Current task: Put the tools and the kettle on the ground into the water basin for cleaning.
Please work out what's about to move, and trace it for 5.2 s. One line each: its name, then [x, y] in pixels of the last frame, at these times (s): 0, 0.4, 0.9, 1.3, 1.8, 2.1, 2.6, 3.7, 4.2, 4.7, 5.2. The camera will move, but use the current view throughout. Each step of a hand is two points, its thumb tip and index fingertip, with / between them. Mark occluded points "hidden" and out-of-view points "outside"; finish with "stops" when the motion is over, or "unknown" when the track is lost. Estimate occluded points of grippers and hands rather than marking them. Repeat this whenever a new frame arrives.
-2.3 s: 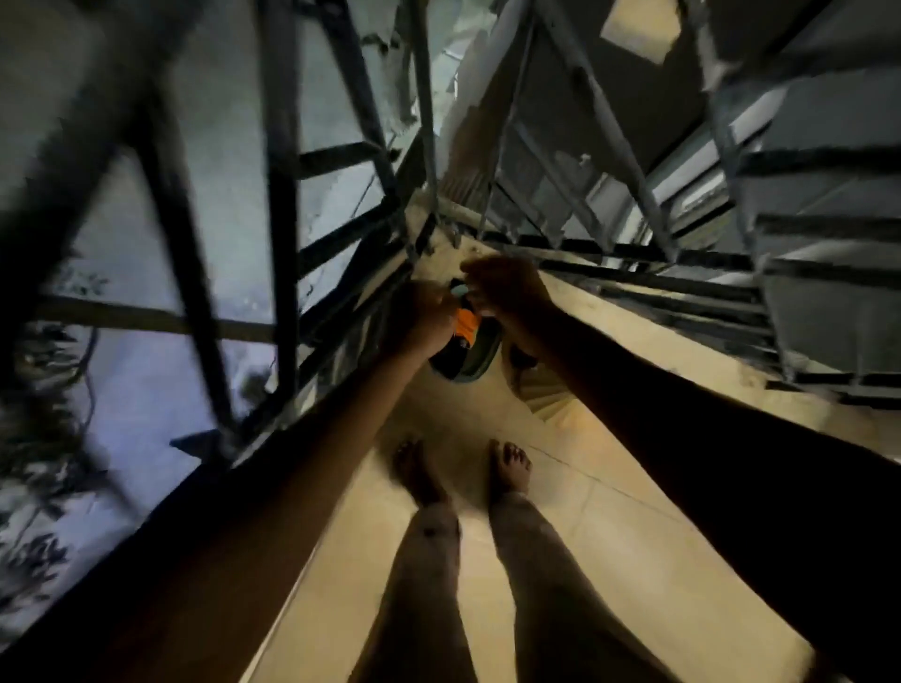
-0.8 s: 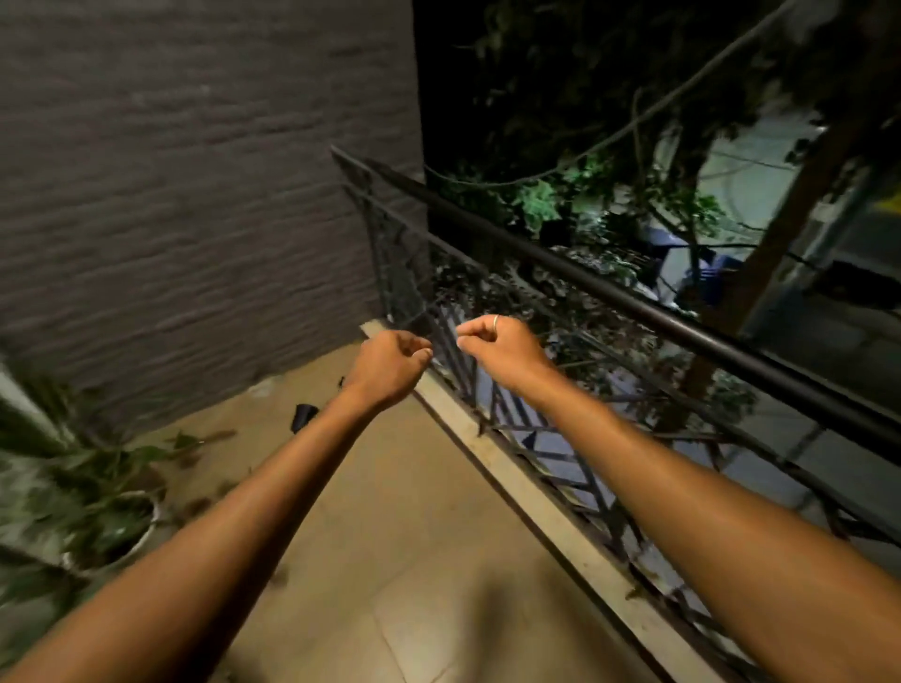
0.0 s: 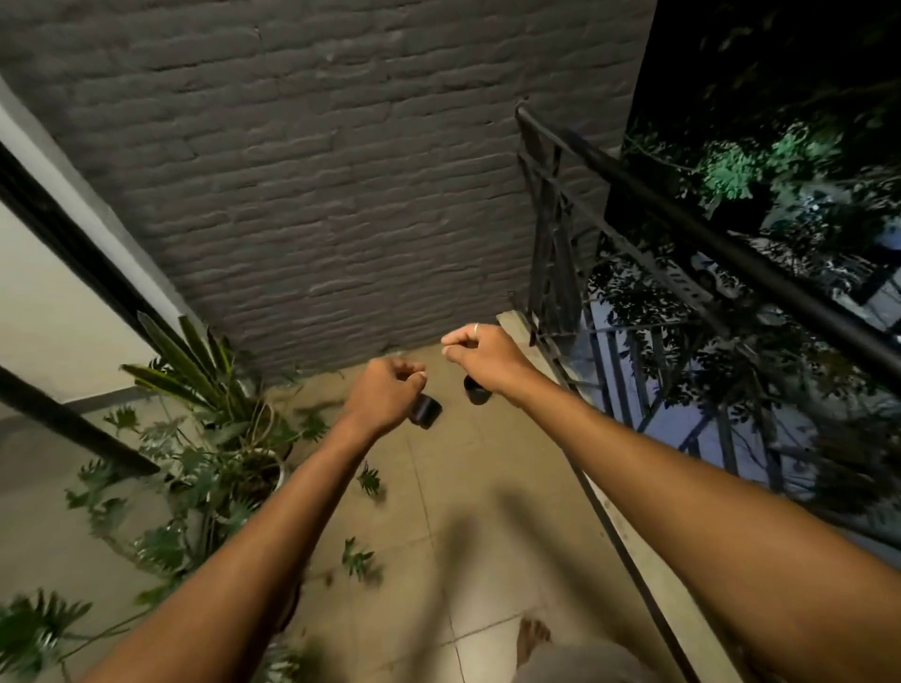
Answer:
small black plastic plant pot: [425, 411] [425, 411] [425, 411] [425, 411] [425, 401] [431, 353] [455, 232] [696, 459] outside hidden hidden
left hand: [424, 365]/[427, 361] [401, 290]/[405, 301] [389, 301]/[393, 303] [420, 369]/[416, 378] [423, 384]/[418, 404] [424, 343]/[425, 351] [439, 228]/[445, 235] [694, 410]/[706, 408] outside unknown
right hand: [445, 349]/[441, 341] [421, 278]/[417, 274] [404, 287]/[404, 290] [424, 372]/[425, 375] [430, 396]/[429, 399] [436, 346]/[444, 345] [447, 228]/[471, 216] [675, 440]/[812, 476] unknown

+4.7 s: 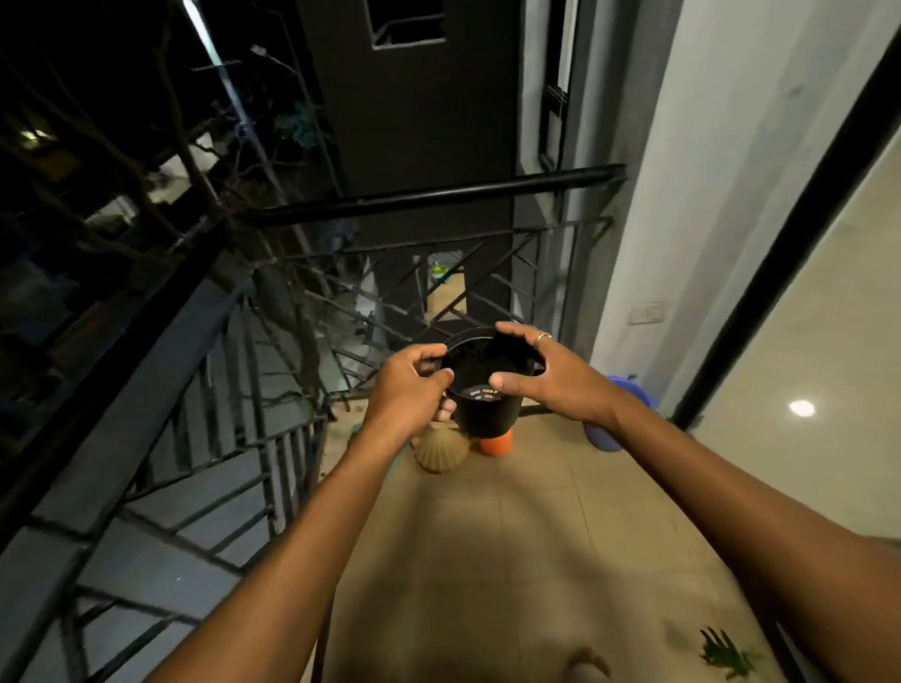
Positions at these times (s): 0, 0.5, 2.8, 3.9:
small black plastic plant pot: [489, 383] [557, 313] [526, 413] [526, 413]
left hand: [447, 370]/[443, 349] [529, 314]/[528, 297] [521, 338]/[520, 340] [384, 369]/[374, 372]
right hand: [490, 381]/[497, 325] [585, 297]/[582, 298] [520, 328]/[515, 330] [392, 326]/[372, 334]

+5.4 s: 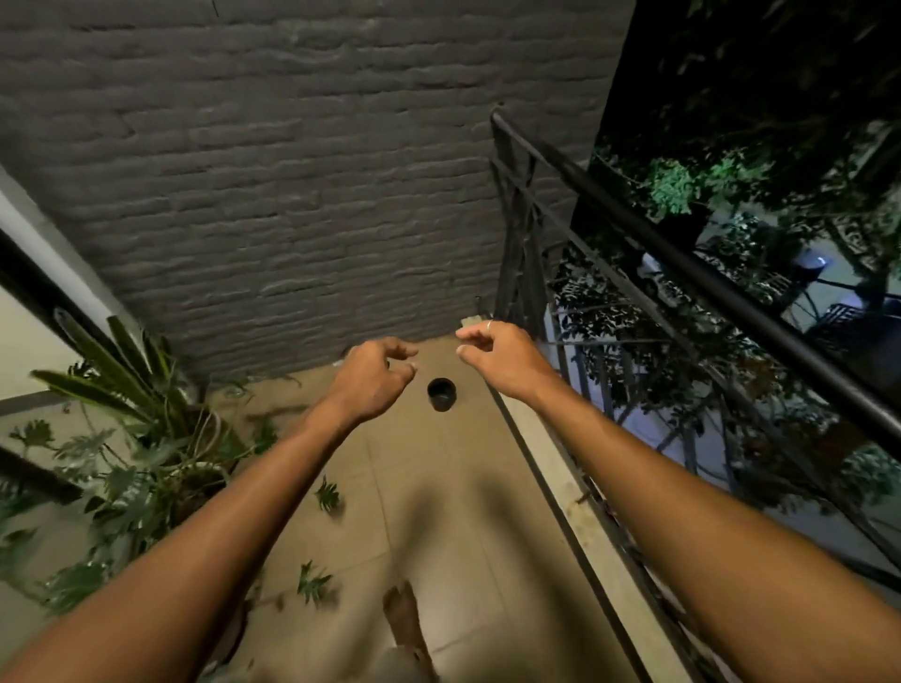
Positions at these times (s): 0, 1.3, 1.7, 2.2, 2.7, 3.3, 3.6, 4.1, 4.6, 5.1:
small black plastic plant pot: [442, 393] [442, 393] [440, 392] [457, 345] [483, 237] [591, 257] [667, 359] outside hidden hidden
left hand: [414, 362]/[415, 348] [433, 364]/[432, 359] [432, 383]/[434, 379] [442, 333]/[447, 330] [469, 226]/[475, 218] [587, 218]/[588, 227] [673, 302]/[672, 307] outside unknown
right hand: [459, 349]/[457, 333] [455, 359]/[454, 359] [447, 388]/[450, 387] [473, 346]/[469, 341] [490, 230]/[494, 233] [607, 245]/[634, 243] [687, 361]/[738, 366] outside unknown

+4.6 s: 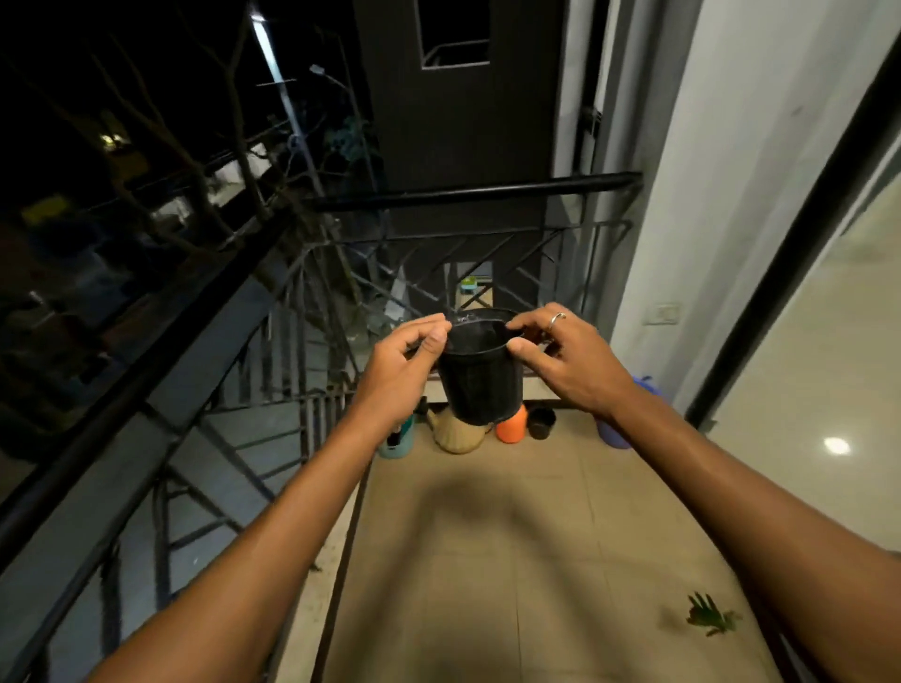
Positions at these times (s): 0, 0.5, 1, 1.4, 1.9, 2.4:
small black plastic plant pot: [481, 366] [580, 293] [609, 266] [594, 323] [581, 410] [576, 411]
left hand: [446, 321]/[453, 322] [547, 280]/[538, 275] [585, 274]/[583, 266] [578, 323]/[573, 321] [580, 408]/[570, 406] [579, 416]/[570, 410]
right hand: [511, 339]/[507, 326] [596, 282]/[601, 281] [629, 262]/[631, 254] [609, 319]/[606, 321] [588, 416]/[591, 412] [583, 415]/[587, 408]

